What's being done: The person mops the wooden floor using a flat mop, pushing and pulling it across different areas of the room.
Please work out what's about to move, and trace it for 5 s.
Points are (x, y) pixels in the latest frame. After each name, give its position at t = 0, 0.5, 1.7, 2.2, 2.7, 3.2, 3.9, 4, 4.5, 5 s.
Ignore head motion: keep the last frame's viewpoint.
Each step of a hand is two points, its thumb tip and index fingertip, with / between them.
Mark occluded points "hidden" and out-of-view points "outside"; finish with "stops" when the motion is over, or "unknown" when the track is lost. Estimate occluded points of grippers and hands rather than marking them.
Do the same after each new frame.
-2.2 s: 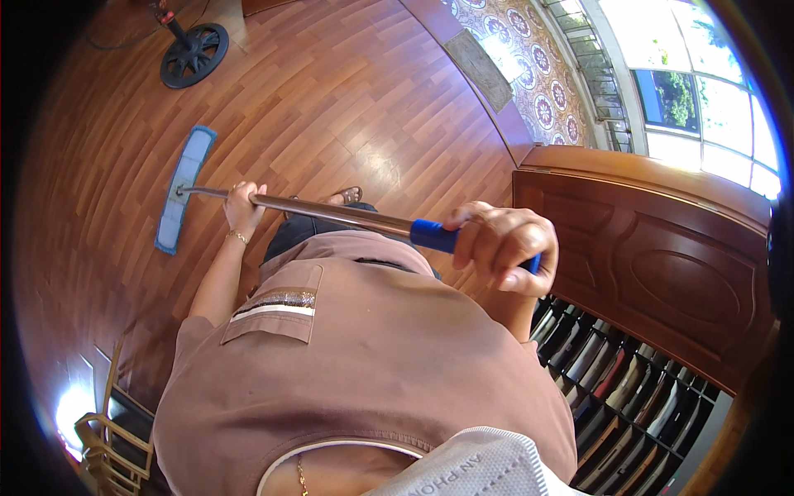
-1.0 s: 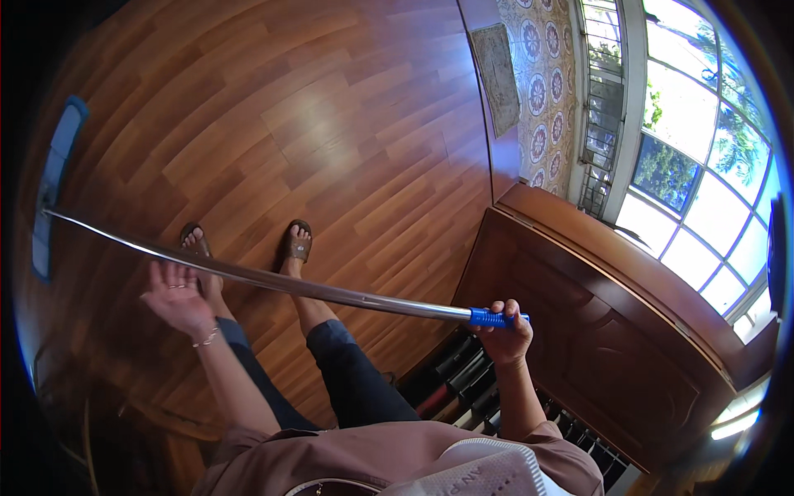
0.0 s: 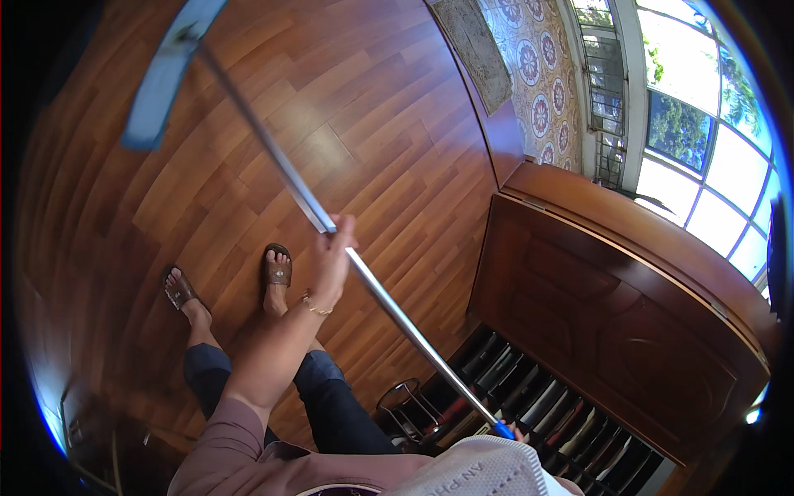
flat mop with blue pad and metal handle: (301, 196) (294, 182) (194, 276) (250, 195) (271, 291) (312, 280) (337, 315) (334, 324) (275, 380) (166, 446)
left hand: (348, 224)/(344, 226) (350, 354)/(350, 355) outside (227, 441)/(218, 444) (181, 485)/(178, 489) (188, 460)/(178, 464) (175, 427)/(156, 422) (162, 422)/(142, 413) (150, 448)/(128, 434) unknown
right hand: (520, 428)/(513, 427) (362, 445)/(344, 437) (196, 435)/(195, 429) (229, 274)/(226, 274) (223, 358)/(225, 356) (270, 327)/(267, 321) (305, 336)/(304, 333) (298, 346)/(296, 342) (286, 370)/(284, 367) (189, 386)/(177, 380)

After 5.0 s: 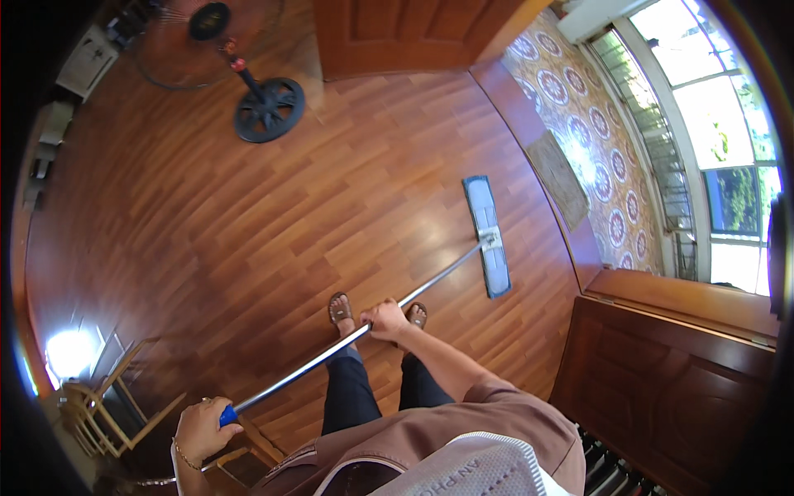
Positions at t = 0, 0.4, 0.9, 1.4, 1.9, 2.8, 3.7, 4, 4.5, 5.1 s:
flat mop with blue pad and metal handle: (362, 331) (306, 311) (363, 385) (555, 375) (521, 467) (500, 475) outside hidden (621, 415) (538, 436)
left hand: (241, 430)/(227, 411) outside unknown
right hand: (370, 329)/(365, 323) (273, 337)/(266, 333) (337, 341)/(327, 333) (522, 335)/(522, 332) (499, 433)/(499, 435) (461, 439)/(464, 438) (499, 363)/(499, 346) (590, 429)/(585, 398) unknown

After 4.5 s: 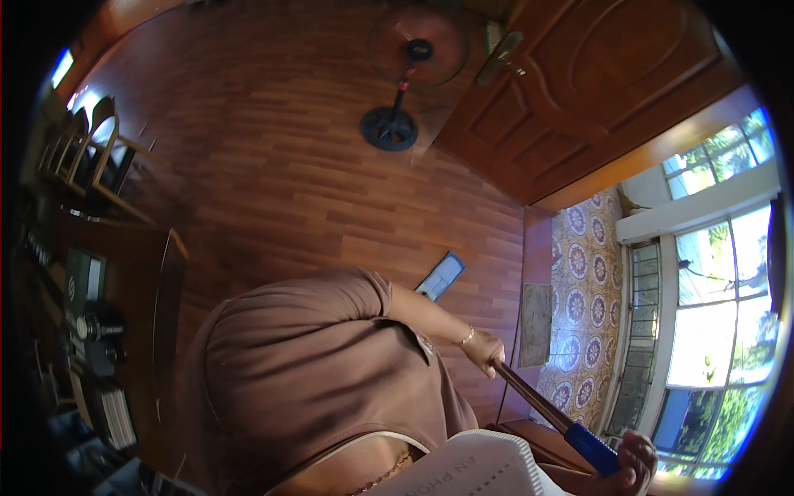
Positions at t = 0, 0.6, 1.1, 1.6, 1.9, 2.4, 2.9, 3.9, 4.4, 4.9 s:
flat mop with blue pad and metal handle: (506, 372) (440, 335) (292, 306) (227, 351) (225, 352) (337, 323) (508, 340) (440, 239) (293, 177) (239, 227)
left hand: (492, 380)/(490, 369) (447, 342)/(441, 335) (321, 303)/(318, 303) (255, 347)/(248, 348) (243, 341)/(237, 349) (335, 310)/(322, 310) (480, 337)/(478, 332) (429, 257)/(426, 251) (298, 196)/(291, 192) (250, 247)/(247, 248)
right hand: (626, 469)/(630, 445) outside/(589, 479) (471, 412)/(456, 384) (273, 383)/(283, 375) (262, 374)/(275, 379) (462, 406)/(470, 400) (596, 448)/(592, 441) (557, 321)/(550, 317) (344, 203)/(352, 201) (298, 188)/(307, 190)

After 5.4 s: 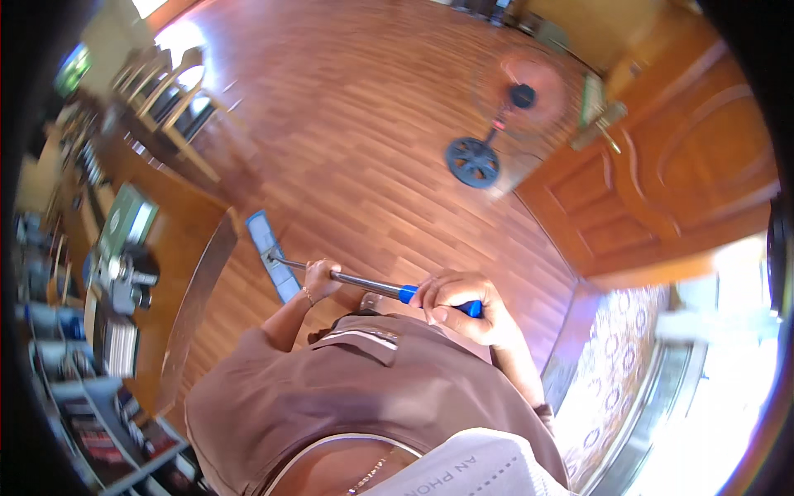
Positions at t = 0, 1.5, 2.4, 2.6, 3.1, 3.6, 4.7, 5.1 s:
flat mop with blue pad and metal handle: (346, 278) (435, 275) (543, 368) (521, 408) (430, 470) (462, 473) (514, 350) (517, 393)
left hand: (339, 279)/(332, 280) (351, 315)/(345, 295) (567, 356)/(572, 349) (569, 385)/(573, 384) (490, 495)/outside outside/(518, 494) (509, 467)/(506, 446) (501, 476)/(508, 453)
right hand: (436, 312)/(443, 320) (399, 269)/(405, 265) (514, 354)/(513, 352) (493, 394)/(492, 396) (402, 451)/(396, 454) (437, 453)/(429, 455) (477, 311)/(480, 313) (480, 369)/(480, 359)

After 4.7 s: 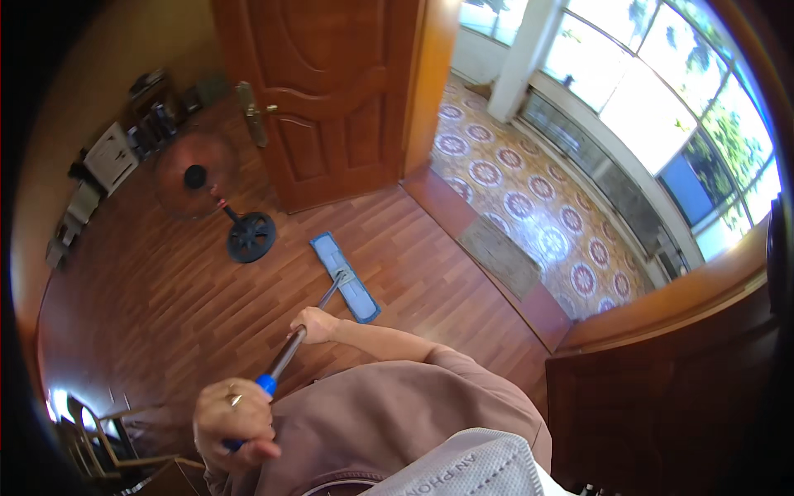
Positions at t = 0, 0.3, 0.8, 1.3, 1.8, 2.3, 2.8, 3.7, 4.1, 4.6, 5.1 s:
flat mop with blue pad and metal handle: (296, 339) (339, 356) (460, 404) (461, 417) (380, 351) (364, 277) (411, 236) (374, 213) (376, 228) (387, 284) (332, 339)
left hand: (286, 449)/(268, 436) (242, 468)/(241, 446) (406, 437)/(410, 426) (433, 414)/(432, 410) (276, 389)/(273, 377) (366, 323)/(353, 325) (427, 278)/(420, 274) (390, 250)/(390, 246) (390, 256)/(389, 252) (396, 286)/(388, 285) (349, 332)/(337, 332)
right hand: (295, 335)/(301, 333) (350, 358)/(340, 353) (458, 394)/(462, 400) (458, 417)/(462, 420) (381, 346)/(390, 348) (357, 283)/(355, 267) (404, 298)/(412, 291) (374, 191)/(379, 223) (349, 226)/(368, 249) (410, 362)/(425, 369) (400, 457)/(397, 419)

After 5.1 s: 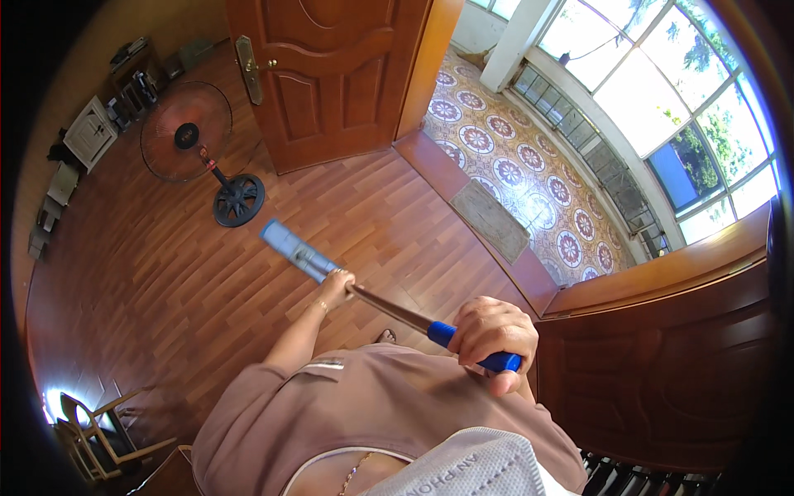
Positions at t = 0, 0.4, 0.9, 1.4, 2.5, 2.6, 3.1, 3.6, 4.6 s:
flat mop with blue pad and metal handle: (361, 293) (276, 373) (281, 391) (352, 353) (561, 272) (568, 242) (587, 198) (577, 196) (610, 213)
left hand: (361, 289)/(348, 289) (284, 358)/(273, 363) (282, 365)/(278, 365) (333, 328)/(328, 327) (524, 307)/(528, 302) (529, 280)/(533, 277) (511, 190)/(508, 192) (436, 169)/(431, 173) (555, 148)/(550, 149)
right hand: (494, 395)/(476, 360) (349, 454)/(334, 422) (317, 427)/(333, 425) (484, 402)/(485, 390) (599, 219)/(613, 228) (598, 185)/(610, 201) (573, 189)/(577, 199) (569, 197)/(571, 205) (596, 208)/(598, 210)

